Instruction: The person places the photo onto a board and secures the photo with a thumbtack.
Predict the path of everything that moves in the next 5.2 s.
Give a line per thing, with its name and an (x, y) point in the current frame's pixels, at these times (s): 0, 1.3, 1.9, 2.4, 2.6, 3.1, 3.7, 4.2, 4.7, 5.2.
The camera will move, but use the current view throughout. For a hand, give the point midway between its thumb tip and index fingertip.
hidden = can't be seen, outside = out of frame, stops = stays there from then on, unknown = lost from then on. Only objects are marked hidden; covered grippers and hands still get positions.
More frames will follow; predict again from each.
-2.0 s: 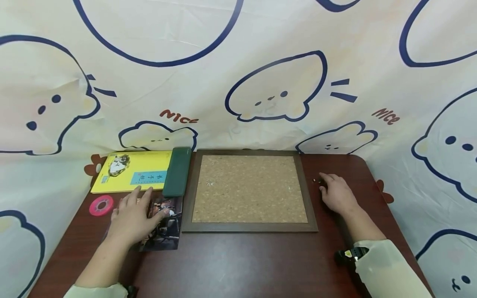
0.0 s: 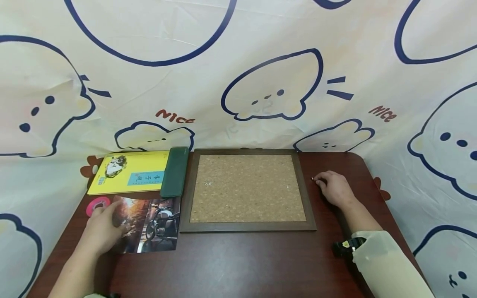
autumn forest photo: (130, 224) (135, 207) (155, 198) (170, 194) (175, 193) (185, 192) (197, 189) (211, 188) (219, 186) (222, 185)
small metal thumbtack: (316, 181) (310, 177) (303, 176) (294, 175) (292, 175) (283, 175) (272, 174) (263, 174) (252, 173) (241, 171)
left hand: (117, 214) (125, 194) (147, 187) (162, 183) (166, 182) (177, 180) (190, 178) (203, 177) (211, 177) (212, 179)
right hand: (312, 180) (306, 176) (300, 175) (291, 174) (289, 174) (280, 175) (269, 173) (258, 172) (246, 174) (235, 171)

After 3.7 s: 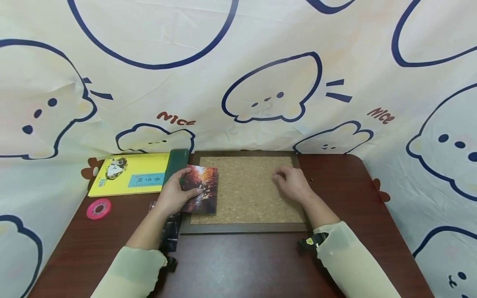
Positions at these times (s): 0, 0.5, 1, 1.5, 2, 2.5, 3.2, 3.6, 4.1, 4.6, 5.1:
autumn forest photo: (200, 190) (213, 189) (220, 188) stops
small metal thumbtack: (272, 175) (263, 175) (252, 175) (241, 172) (231, 171) (225, 170) stops
left hand: (190, 179) (204, 178) (212, 178) stops
right hand: (269, 175) (258, 174) (246, 175) (235, 173) (225, 170) (220, 170) stops

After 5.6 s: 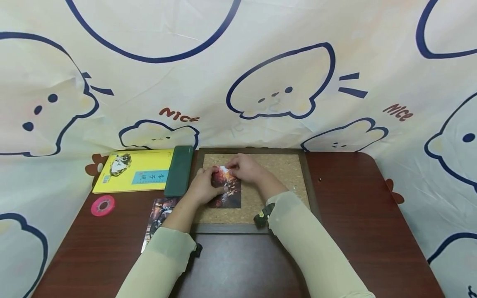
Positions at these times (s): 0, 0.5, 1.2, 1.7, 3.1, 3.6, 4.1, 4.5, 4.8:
dark motorcycle photo: (158, 217) (158, 217) (158, 217) (158, 217) (158, 217) (158, 217) (166, 234) stops
left hand: (217, 179) (217, 179) (210, 184) (202, 192) (168, 209) (163, 212) stops
right hand: (223, 170) (226, 169) (241, 174) (258, 180) (297, 187) (309, 182) (316, 179) stops

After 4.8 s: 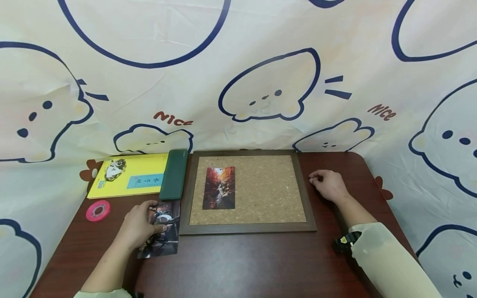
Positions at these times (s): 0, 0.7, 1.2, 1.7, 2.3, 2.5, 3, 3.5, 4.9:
dark motorcycle photo: (160, 228) (156, 224) (160, 217) (180, 207) (202, 199) (207, 196) (222, 192) (233, 191) (256, 187)
small metal thumbtack: (311, 179) (310, 179) (310, 178) (309, 178) (302, 175) (298, 175) (291, 174) (284, 172) (267, 169)
left hand: (156, 215) (152, 211) (156, 201) (173, 192) (193, 185) (199, 183) (209, 181) (222, 178) (246, 176)
right hand: (306, 178) (307, 179) (307, 179) (305, 178) (297, 175) (294, 174) (287, 173) (280, 172) (262, 169)

